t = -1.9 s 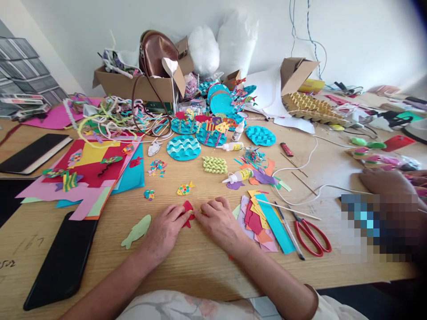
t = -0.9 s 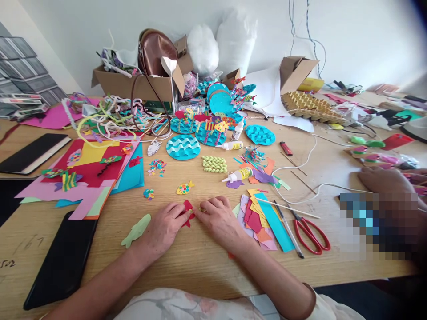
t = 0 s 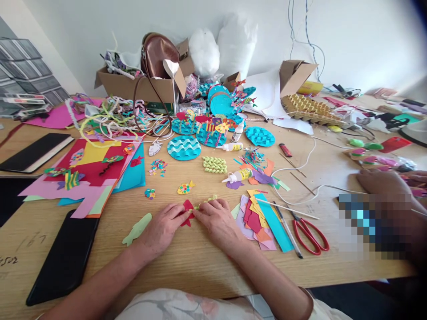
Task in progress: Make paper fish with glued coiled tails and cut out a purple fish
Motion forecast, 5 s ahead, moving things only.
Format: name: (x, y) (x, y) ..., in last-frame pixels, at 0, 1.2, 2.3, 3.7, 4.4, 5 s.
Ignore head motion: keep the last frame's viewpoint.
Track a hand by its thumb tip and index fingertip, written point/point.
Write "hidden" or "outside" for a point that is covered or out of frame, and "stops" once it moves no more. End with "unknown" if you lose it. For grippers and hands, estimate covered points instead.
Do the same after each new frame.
red paper fish with green coiled tail: (189, 212) (189, 212) (190, 212) (180, 202) (137, 207) (9, 237)
left hand: (183, 218)/(193, 213) (187, 217)/(193, 214) (185, 218)/(194, 213) (170, 221)/(173, 214) (152, 215)/(152, 220) (23, 243)/(29, 244)
right hand: (198, 219)/(192, 214) (197, 218)/(192, 214) (200, 211)/(192, 209) (198, 208)/(195, 213) (157, 220)/(158, 226) (190, 215)/(187, 216)

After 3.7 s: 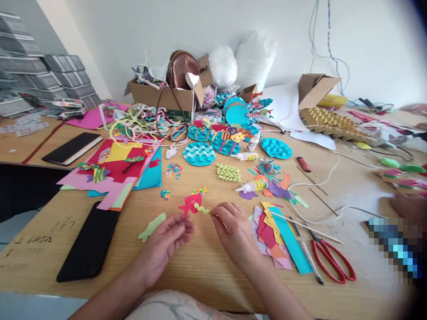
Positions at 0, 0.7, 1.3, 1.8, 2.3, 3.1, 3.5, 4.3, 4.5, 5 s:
red paper fish with green coiled tail: (195, 205) (157, 205) (51, 218) (50, 207) (46, 219) (60, 211) stops
yellow paper fish with colorful dots: (198, 192) (198, 192) (198, 192) (198, 192) (198, 192) (198, 192) (198, 192) (220, 219) (212, 214) (207, 218)
left hand: (186, 223)/(187, 216) (170, 215)/(170, 219) (60, 225)/(64, 227) (50, 214)/(48, 225) (48, 213)/(46, 221) (157, 194)/(162, 195) (196, 193)/(201, 184) (215, 207)/(216, 215) (210, 214)/(219, 211) (207, 213)/(211, 203)
right hand: (213, 214)/(209, 218) (174, 220)/(173, 226) (207, 219)/(203, 219) (213, 221)/(210, 225) (214, 223)/(212, 229) (225, 231)/(220, 237) (231, 230)/(225, 234) (224, 208)/(220, 213) (218, 216)/(217, 215) (216, 215)/(207, 204)

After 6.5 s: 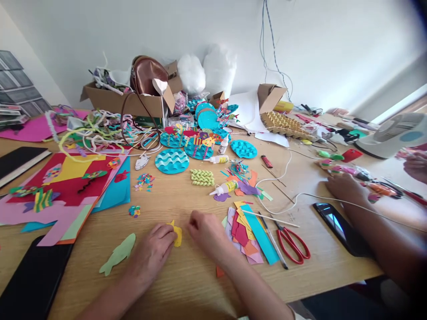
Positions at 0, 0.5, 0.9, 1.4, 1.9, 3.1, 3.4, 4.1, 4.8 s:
yellow paper fish with colorful dots: (177, 235) (177, 235) (176, 234) (176, 233) (176, 233) (175, 221) (177, 230) (182, 219) (188, 211)
glue bottle with yellow label: (225, 188) (225, 187) (237, 191) (218, 215) (199, 219) (219, 213) (222, 212) (221, 212) (230, 210)
left hand: (171, 238)/(180, 242) (171, 236)/(178, 239) (169, 245)/(178, 238) (169, 246)/(177, 241) (169, 247)/(178, 243) (170, 224)/(179, 215) (172, 237)/(181, 223) (164, 227)/(176, 221) (180, 217)/(188, 215)
right hand: (196, 221)/(193, 222) (234, 189)/(226, 183) (238, 203)/(235, 190) (218, 221)/(222, 209) (191, 228)/(196, 216) (216, 216)/(218, 207) (218, 217)/(221, 206) (218, 216)/(220, 206) (226, 214)/(229, 206)

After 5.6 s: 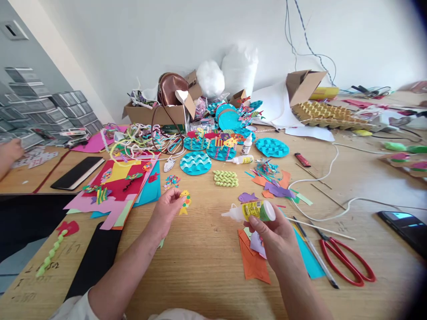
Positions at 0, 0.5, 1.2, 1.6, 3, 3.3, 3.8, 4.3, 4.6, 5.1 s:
yellow paper fish with colorful dots: (185, 202) (191, 215) (200, 234) stops
glue bottle with yellow label: (252, 212) (252, 211) (224, 218) (219, 222) (213, 219) stops
left hand: (185, 197)/(183, 201) (195, 221)/(201, 222) (194, 230)/(202, 233) (195, 236)/(202, 237) (197, 243)/(204, 239) stops
right hand: (248, 215)/(251, 208) (248, 215)/(250, 209) (215, 224)/(219, 216) (210, 229)/(214, 222) (206, 222)/(213, 226) stops

